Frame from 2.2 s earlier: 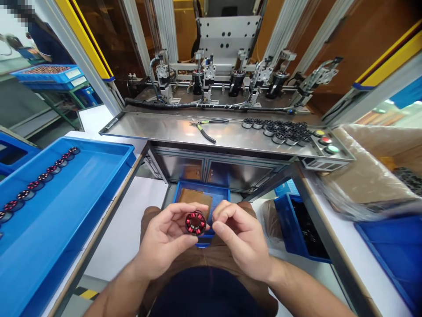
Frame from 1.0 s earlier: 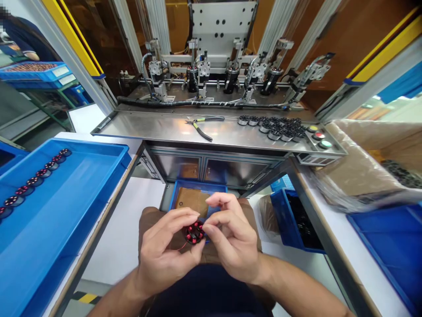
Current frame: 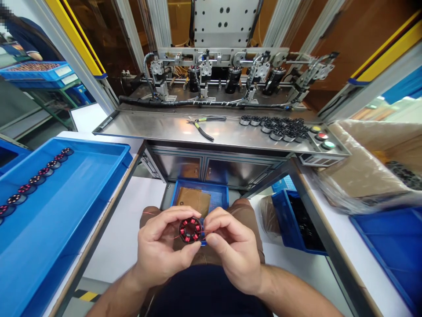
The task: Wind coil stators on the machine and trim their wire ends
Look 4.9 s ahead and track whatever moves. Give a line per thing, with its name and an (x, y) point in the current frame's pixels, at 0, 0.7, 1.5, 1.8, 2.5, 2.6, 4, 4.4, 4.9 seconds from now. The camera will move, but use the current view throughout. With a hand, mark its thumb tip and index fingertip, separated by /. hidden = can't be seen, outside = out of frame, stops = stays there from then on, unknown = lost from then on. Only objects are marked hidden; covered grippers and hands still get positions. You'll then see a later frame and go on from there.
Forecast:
stator with red wire coils: (191, 230) (193, 234) (194, 236) (199, 242) (196, 236) (197, 232) (205, 229) stops
left hand: (199, 241)/(196, 218) (202, 251)/(202, 220) (205, 252)/(203, 221) (208, 260)/(212, 231) (209, 253)/(193, 226) (209, 252)/(191, 217) (201, 242)/(205, 225) (213, 253)/(198, 221) (209, 250)/(195, 220)
right hand: (210, 236)/(210, 237) (213, 242)/(207, 237) (213, 257)/(213, 231) (209, 274)/(201, 253) (218, 239)/(211, 243) (218, 234)/(212, 241) (224, 235)/(220, 239) (216, 218)/(216, 234) (211, 217)/(212, 232)

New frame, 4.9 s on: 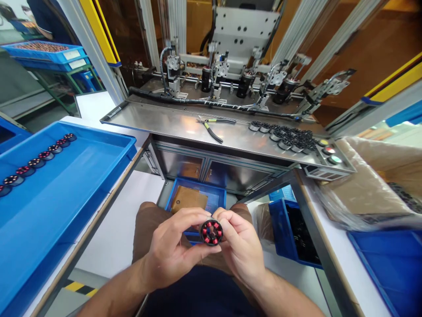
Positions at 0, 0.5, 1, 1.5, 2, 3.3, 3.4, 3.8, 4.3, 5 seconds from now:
stator with red wire coils: (212, 232) (214, 233) (224, 236) (225, 238) (227, 245) (224, 246) (226, 240) (225, 231) (225, 221) (221, 223)
left hand: (216, 253)/(208, 222) (209, 253)/(211, 233) (221, 248)/(228, 237) (222, 252)/(229, 239) (199, 238)/(212, 210) (219, 219)/(240, 261) (223, 236)/(234, 232) (220, 256)/(212, 206) (223, 236)/(215, 217) (220, 243)/(210, 224)
right hand: (221, 219)/(219, 234) (227, 223)/(226, 235) (243, 249)/(240, 248) (242, 252)/(242, 242) (244, 239)/(242, 245) (247, 243)/(244, 247) (248, 238)/(245, 244) (244, 235)/(242, 241) (246, 224)/(244, 231) (242, 232)/(214, 238)

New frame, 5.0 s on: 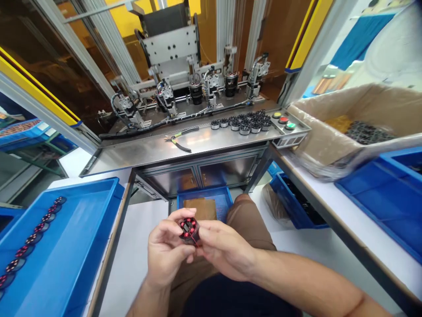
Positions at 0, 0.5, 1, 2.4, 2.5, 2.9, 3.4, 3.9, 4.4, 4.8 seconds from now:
stator with red wire coils: (189, 231) (196, 234) (193, 237) (171, 252) (162, 246) (145, 235) (143, 231) (143, 237) (170, 232) (172, 235)
green and black cutting pliers: (179, 139) (179, 139) (179, 139) (179, 139) (179, 139) (176, 144) (183, 143) (206, 175) (206, 253) (204, 254)
left hand: (194, 248)/(180, 235) (202, 248)/(195, 221) (200, 250)/(192, 227) (175, 264)/(172, 243) (167, 257)/(161, 237) (148, 244)/(141, 226) (146, 238)/(142, 221) (148, 243)/(142, 226) (176, 239)/(167, 220) (178, 244)/(169, 225)
right hand: (203, 232)/(189, 247) (204, 248)/(196, 223) (208, 237)/(210, 245) (197, 240)/(196, 245) (183, 209)/(182, 204) (169, 154)/(170, 139) (181, 151)/(181, 143) (202, 180)/(198, 176) (216, 269)/(191, 237) (212, 268)/(189, 241)

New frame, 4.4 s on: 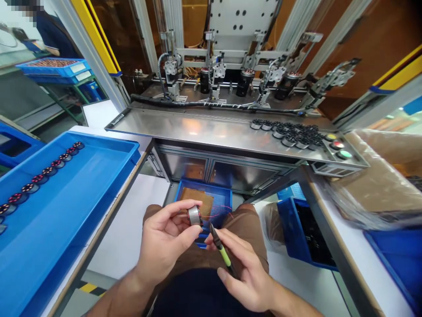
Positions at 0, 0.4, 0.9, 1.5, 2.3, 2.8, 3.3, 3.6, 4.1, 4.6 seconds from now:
stator with red wire coils: (194, 217) (196, 221) (194, 224) (198, 229) (202, 234) (196, 225) (196, 224) (198, 227) (198, 230) (198, 232)
green and black cutting pliers: (222, 250) (219, 250) (221, 255) (218, 255) (220, 251) (234, 241) (234, 263) (231, 261) stops
left hand: (198, 225)/(194, 204) (200, 232)/(196, 210) (190, 227)/(193, 218) (194, 233)/(199, 227) (196, 241)/(201, 231) (191, 237)/(188, 214) (188, 233)/(200, 221) (191, 235)/(200, 229) (191, 239)/(193, 233) (192, 241)/(193, 236)
right hand: (226, 269)/(216, 231) (221, 266)/(210, 233) (225, 271)/(213, 235) (222, 268)/(213, 234) (223, 261)/(213, 233) (240, 261)/(225, 226) (255, 307)/(238, 254) (248, 303)/(227, 247) (247, 302)/(222, 246) (240, 300)/(215, 253)

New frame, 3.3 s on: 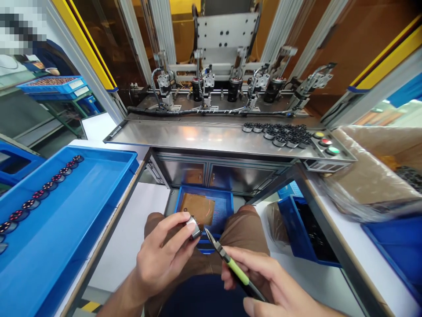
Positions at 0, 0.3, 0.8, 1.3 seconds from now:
left hand: (187, 237)/(196, 224) (189, 239)/(195, 232) (190, 244)/(189, 236) (190, 245)/(189, 239)
right hand: (254, 305)/(232, 253) (247, 302)/(223, 248) (245, 301)/(217, 247) (238, 300)/(212, 255)

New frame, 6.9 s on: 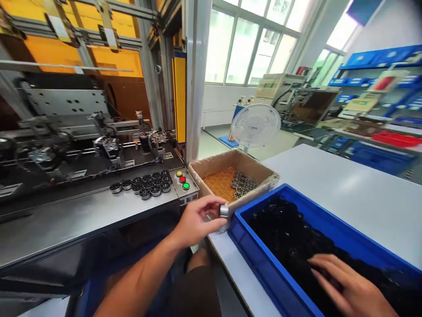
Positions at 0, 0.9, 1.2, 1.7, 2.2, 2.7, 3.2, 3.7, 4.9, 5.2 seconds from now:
bare metal stator core: (224, 210) (274, 288) (310, 308) (280, 294) (279, 300) (276, 305) (245, 257) (230, 279) (268, 307) (269, 306)
black plastic stator end cap: hidden (299, 303) outside (294, 300) (293, 307) outside (245, 264) (224, 279) (260, 304) (261, 305)
left hand: (231, 218)/(230, 201) outside/(280, 274) outside/(314, 291) outside/(284, 277) outside/(285, 285) outside/(277, 284) (250, 272)/(245, 252) (246, 307)/(239, 266) outside/(276, 287) outside/(276, 288)

